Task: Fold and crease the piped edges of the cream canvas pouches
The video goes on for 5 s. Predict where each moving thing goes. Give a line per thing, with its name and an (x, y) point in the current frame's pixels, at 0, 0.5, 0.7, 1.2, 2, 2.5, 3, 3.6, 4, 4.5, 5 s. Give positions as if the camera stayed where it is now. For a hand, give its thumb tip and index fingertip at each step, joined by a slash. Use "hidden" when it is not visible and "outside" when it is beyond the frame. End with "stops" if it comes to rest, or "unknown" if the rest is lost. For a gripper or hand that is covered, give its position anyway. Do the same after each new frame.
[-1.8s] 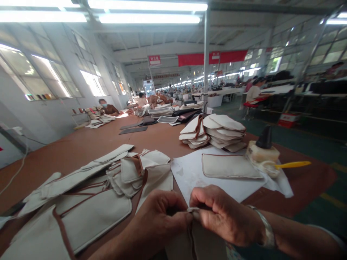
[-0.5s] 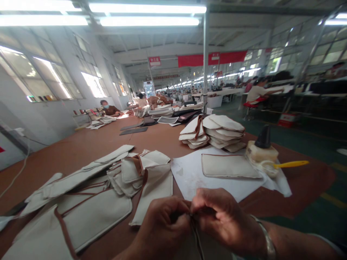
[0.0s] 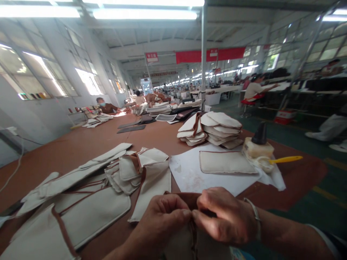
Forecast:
cream canvas pouch with brown piping: (195, 244) (201, 244) (201, 247) (197, 240) (160, 240) (175, 220) (190, 241) (195, 245) (195, 245) (193, 253) (195, 259)
left hand: (192, 212)/(186, 222) (188, 220)/(184, 230) (192, 223)/(190, 227) (187, 219)/(186, 229) (190, 207)/(185, 217) (154, 222)/(157, 210) (184, 246)/(180, 233) (178, 222)/(179, 232) (177, 213)/(179, 225) (185, 228)/(186, 234) (194, 229)/(188, 240)
right hand: (203, 224)/(196, 224) (195, 217)/(202, 224) (199, 216)/(203, 222) (206, 214)/(208, 218) (180, 224)/(167, 194) (188, 195)/(192, 194) (181, 217)/(181, 214) (185, 221)/(188, 217) (186, 219)/(188, 220) (190, 226)/(188, 229) (204, 228)/(189, 219)

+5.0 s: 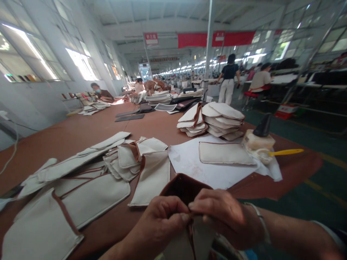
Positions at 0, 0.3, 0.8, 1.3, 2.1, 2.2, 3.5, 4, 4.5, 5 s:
cream canvas pouch with brown piping: (192, 240) (198, 238) (191, 231) (159, 182) (190, 117) stops
cream canvas pouch with brown piping: (151, 177) (151, 177) (151, 177) (155, 179) (158, 180) (158, 180) (164, 196) (152, 207) (164, 219) (169, 222)
cream canvas pouch with brown piping: (139, 151) (139, 151) (139, 151) (139, 151) (139, 151) (139, 151) hidden (173, 156) (179, 156) (179, 156)
left hand: (195, 216)/(188, 225) (196, 219)/(191, 231) (187, 213)/(185, 224) (129, 140)/(129, 138) (141, 157)/(136, 157) (144, 158)/(139, 158) (157, 175)/(165, 161) (149, 202)/(160, 185) (163, 212)/(164, 202) (161, 211)/(162, 213)
right hand: (206, 215)/(191, 207) (195, 215)/(205, 225) (194, 210)/(199, 213) (168, 143)/(168, 145) (168, 168)/(165, 167) (164, 178)/(161, 177) unknown

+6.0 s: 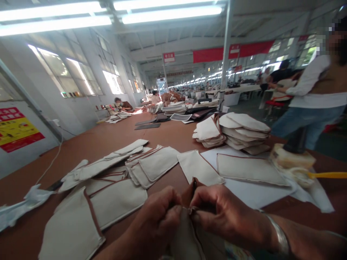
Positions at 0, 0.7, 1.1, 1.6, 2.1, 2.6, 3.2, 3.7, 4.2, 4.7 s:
cream canvas pouch with brown piping: (191, 237) (194, 234) (192, 242) (202, 249) (202, 246) (216, 248) (199, 235) (191, 243) (181, 240) (207, 243)
left hand: (176, 209)/(177, 219) (187, 216)/(189, 227) (195, 216)/(186, 229) (199, 225)/(187, 238) (194, 208)/(189, 233) (206, 228)/(192, 240) (164, 224)/(162, 229) (173, 226)/(165, 230) (169, 207)/(162, 220) (203, 235)/(198, 229)
right hand: (191, 218)/(192, 218) (200, 222)/(197, 226) (209, 242)/(192, 228) (202, 230)/(210, 233) (207, 234)/(214, 239) (219, 210)/(219, 235) (233, 207)/(234, 215) (202, 183)/(192, 173) (193, 211)/(198, 208) (206, 227)/(198, 215)

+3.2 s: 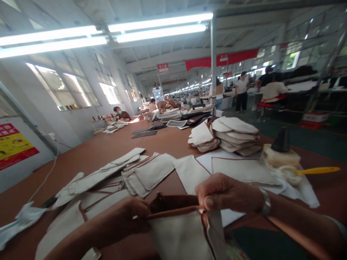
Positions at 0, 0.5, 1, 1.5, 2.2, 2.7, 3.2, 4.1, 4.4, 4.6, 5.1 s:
cream canvas pouch with brown piping: (184, 235) (176, 243) (171, 243) (190, 241) (200, 235) (205, 244) (203, 250) (198, 247) (187, 220) (176, 196) (199, 134)
left hand: (154, 229)/(152, 234) (161, 229)/(154, 234) (159, 211)/(154, 226) (185, 233)/(184, 230) (196, 220)/(193, 227) (195, 224)/(192, 234) (199, 217)/(193, 231) (187, 205)/(195, 235) (182, 187)/(176, 205) (157, 163)/(157, 164) (180, 174)/(180, 172)
right hand: (208, 205)/(213, 213) (188, 186)/(181, 178) (183, 214)/(188, 211) (188, 226)/(184, 217) (197, 208)/(202, 217) (197, 223)/(199, 217) (210, 232)/(206, 239) (204, 216)/(214, 222) (196, 200)/(185, 179) (180, 173)/(180, 177) (199, 153)/(200, 152)

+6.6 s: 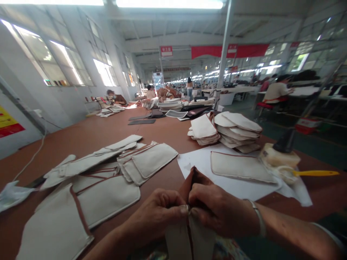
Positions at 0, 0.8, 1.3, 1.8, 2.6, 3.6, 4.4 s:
cream canvas pouch with brown piping: (190, 235) (195, 239) (195, 236) (198, 239) (205, 246) (206, 241) (179, 229)
left hand: (189, 210)/(184, 219) (193, 212)/(185, 223) (195, 206)/(188, 213) (188, 209)/(188, 215) (196, 218)/(189, 231) outside/(158, 257) (166, 227)/(167, 214)
right hand: (195, 208)/(196, 211) (193, 204)/(202, 214) (195, 209)/(197, 210) (203, 210)/(198, 208) (208, 202)/(203, 214) (214, 187)/(221, 195) (196, 198)/(200, 197)

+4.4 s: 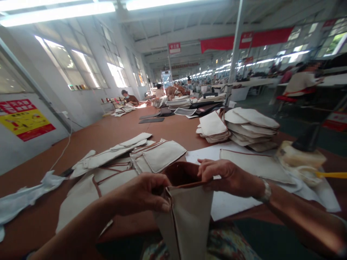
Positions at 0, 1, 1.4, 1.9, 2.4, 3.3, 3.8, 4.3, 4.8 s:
cream canvas pouch with brown piping: (185, 217) (208, 236) (210, 238) (210, 242) (219, 245) (216, 245) (204, 203) (205, 114) (206, 116)
left hand: (174, 213)/(175, 203) (199, 214)/(196, 224) (199, 207)/(196, 225) (206, 219)/(203, 222) (212, 220)/(201, 228) (207, 219)/(199, 230) (194, 177)/(194, 180) (166, 160)/(164, 154) (177, 164)/(175, 161)
right hand: (203, 192)/(207, 191) (203, 221)/(206, 212) (205, 211)/(206, 211) (214, 220)/(208, 223) (220, 200)/(216, 217) (222, 203)/(221, 215) (196, 194)/(191, 192) (211, 119)/(210, 119) (182, 171)/(173, 157)

